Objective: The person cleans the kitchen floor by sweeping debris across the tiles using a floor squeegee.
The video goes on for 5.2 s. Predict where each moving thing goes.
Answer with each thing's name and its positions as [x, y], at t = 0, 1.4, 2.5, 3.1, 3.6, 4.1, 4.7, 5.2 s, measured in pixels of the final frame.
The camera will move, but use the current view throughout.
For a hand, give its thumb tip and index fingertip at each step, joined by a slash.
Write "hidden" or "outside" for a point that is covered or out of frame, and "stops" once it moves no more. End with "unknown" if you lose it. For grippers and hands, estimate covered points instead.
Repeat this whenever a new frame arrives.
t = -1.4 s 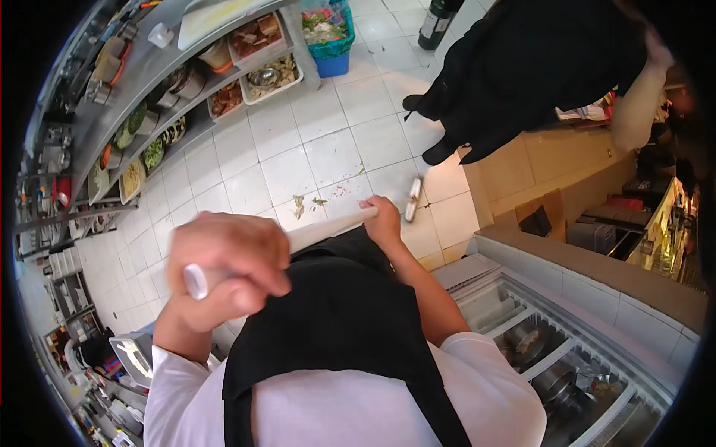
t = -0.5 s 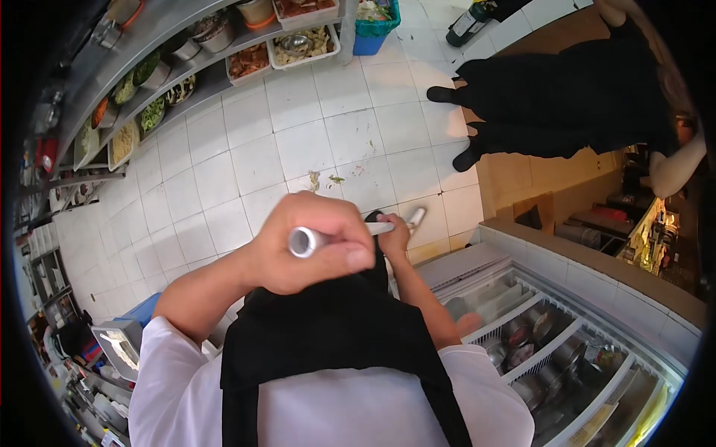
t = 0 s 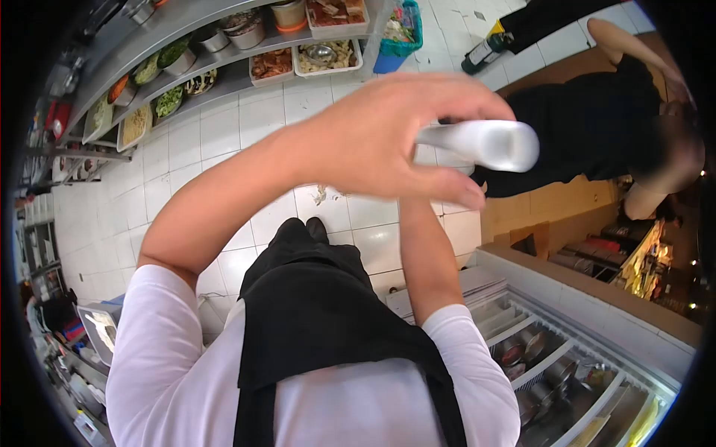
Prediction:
white long-handled floor squeegee: [431, 136] [465, 121] [456, 64] [323, 56] [372, 41] [299, 62] [382, 28] [394, 42]
left hand: [467, 190]/[479, 137] [446, 130]/[443, 134] [451, 85]/[449, 88] [337, 96]/[335, 99] [387, 81]/[389, 79] [299, 89]/[284, 84] [388, 70]/[390, 69] [397, 77]/[397, 77]
right hand: [369, 129]/[369, 134] [574, 104]/[561, 114] [513, 34]/[519, 48] outside outside [366, 26]/[361, 26] outside [445, 5]/[455, 25]

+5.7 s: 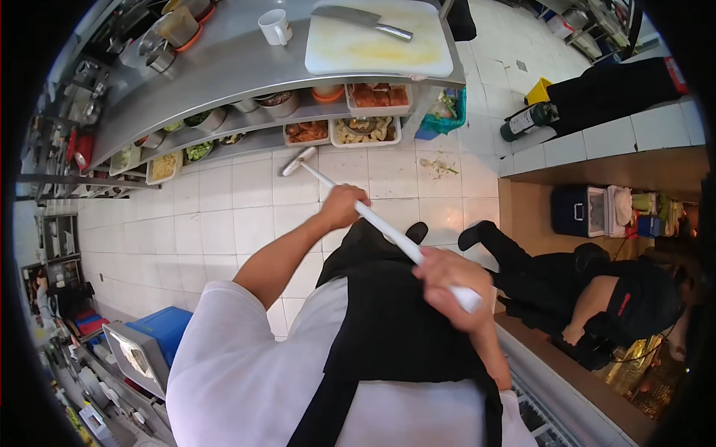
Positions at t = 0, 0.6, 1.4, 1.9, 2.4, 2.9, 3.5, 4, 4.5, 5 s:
white long-handled floor squeegee: [366, 211] [439, 226] [378, 201] [527, 179] [552, 176] [580, 173] [584, 146] [584, 114] [590, 103] [576, 80]
left hand: [366, 208]/[364, 205] [442, 228]/[443, 226] [373, 203]/[372, 200] [508, 196]/[509, 194] [528, 185]/[526, 185] [546, 191]/[549, 180] [552, 157]/[547, 158] [558, 125]/[557, 125] [569, 133]/[569, 133] [560, 102]/[558, 102]
right hand: [425, 292]/[439, 293] [512, 347]/[521, 338] [462, 237]/[468, 240] [630, 215]/[619, 223] [636, 202]/[630, 211] [669, 200]/[663, 198] [647, 127]/[642, 143] [633, 99]/[635, 113] [658, 86]/[653, 91] [622, 60]/[624, 72]

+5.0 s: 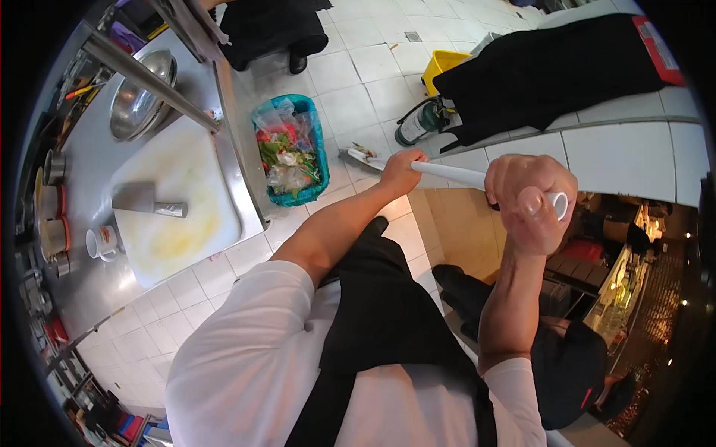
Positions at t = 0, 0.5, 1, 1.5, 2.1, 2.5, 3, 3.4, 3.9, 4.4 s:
white long-handled floor squeegee: [423, 167] [489, 110] [481, 102] [497, 90] [472, 117] [469, 77] [415, 30] [442, 13] outside outside
left hand: [424, 160]/[422, 159] [474, 115]/[468, 117] [459, 106]/[454, 109] [480, 99]/[476, 100] [443, 128]/[443, 127] [453, 90]/[450, 89] [404, 57]/[404, 56] [440, 40]/[439, 43] [449, 30]/[446, 33] [442, 13]/[443, 10]
right hand: [521, 197]/[525, 207] [623, 136]/[620, 138] [566, 99]/[567, 102] [620, 115]/[610, 111] [576, 80]/[574, 92] [583, 57]/[570, 73] outside outside outside outside

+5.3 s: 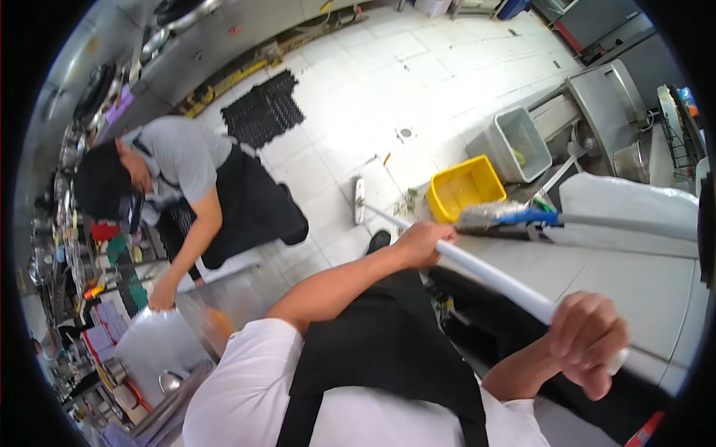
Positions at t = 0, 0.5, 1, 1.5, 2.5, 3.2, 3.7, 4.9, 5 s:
white long-handled floor squeegee: [447, 249] [528, 42] [541, 10] [551, 12] [580, 16] [586, 15] [593, 10] outside outside
left hand: [443, 248]/[450, 242] [396, 138]/[388, 122] [447, 31]/[447, 29] [400, 36]/[398, 38] [523, 3]/[519, 3] [517, 9]/[511, 7] [566, 10]/[564, 11] [577, 4]/[578, 4] [574, 1]/[575, 2]
right hand: [600, 387]/[582, 358] [618, 62]/[601, 72] [602, 29]/[592, 34] [566, 13]/[564, 17] [605, 23]/[603, 24] [597, 17]/[596, 18] [600, 11]/[600, 13] outside outside

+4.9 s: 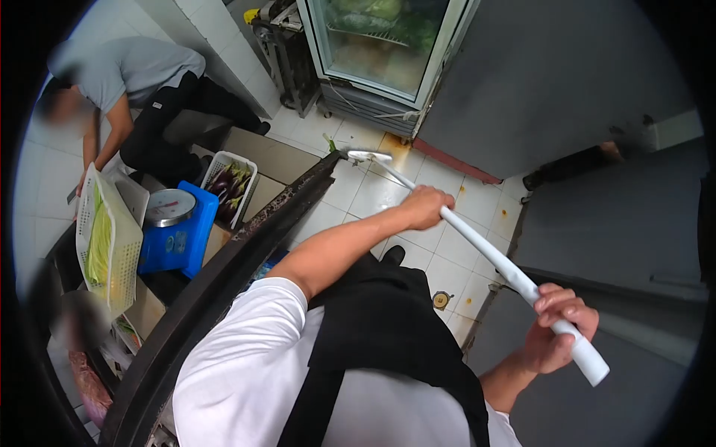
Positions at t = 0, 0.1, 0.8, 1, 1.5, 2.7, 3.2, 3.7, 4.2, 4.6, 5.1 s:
white long-handled floor squeegee: [450, 216] [434, 180] [391, 121] [403, 137] [378, 111] [401, 266] [382, 220] [388, 268] [352, 297] [355, 325] [310, 329]
left hand: [441, 214]/[447, 210] [427, 184]/[431, 183] [398, 153]/[401, 149] [407, 181]/[414, 178] [387, 140]/[389, 140] [410, 248]/[406, 244] [393, 210]/[388, 208] [409, 265]/[403, 262] [379, 291]/[379, 291] [382, 320]/[380, 320] [329, 302]/[327, 301]
right hand: [569, 347]/[565, 312] [565, 281]/[558, 255] [397, 104]/[409, 117] [421, 83]/[435, 118] [394, 99]/[402, 119] [429, 376]/[433, 382] [380, 262]/[385, 272] [389, 330]/[395, 342] [351, 426]/[375, 426] [335, 422]/[361, 428] [311, 414]/[328, 418]

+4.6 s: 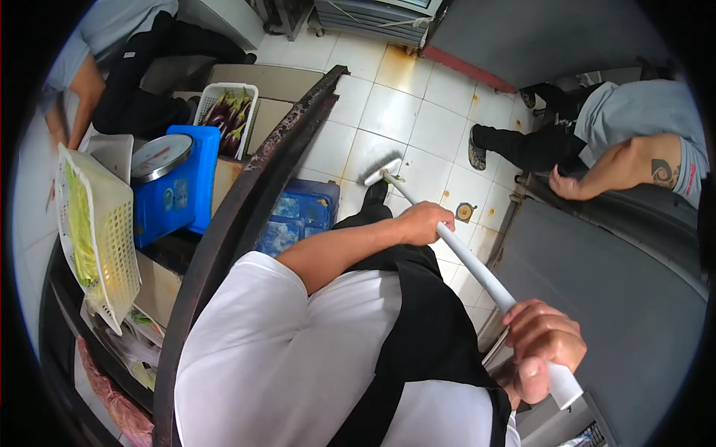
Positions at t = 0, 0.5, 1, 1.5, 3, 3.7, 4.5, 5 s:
white long-handled floor squeegee: [446, 235] [382, 252] [442, 322] [477, 335] [541, 265] [557, 293] [509, 346] [498, 324]
left hand: [449, 229]/[446, 230] [382, 218]/[378, 218] [441, 285]/[442, 283] [464, 296]/[464, 294] [521, 256]/[530, 250] [529, 274]/[529, 278] [468, 330]/[467, 332] [470, 288]/[474, 289]
right hand: [527, 363]/[529, 361] [429, 364]/[448, 363] [450, 429]/[461, 427] [475, 440]/[475, 442] [556, 312]/[545, 316] [568, 368]/[552, 367] [549, 415]/[529, 421] [513, 397]/[513, 395]

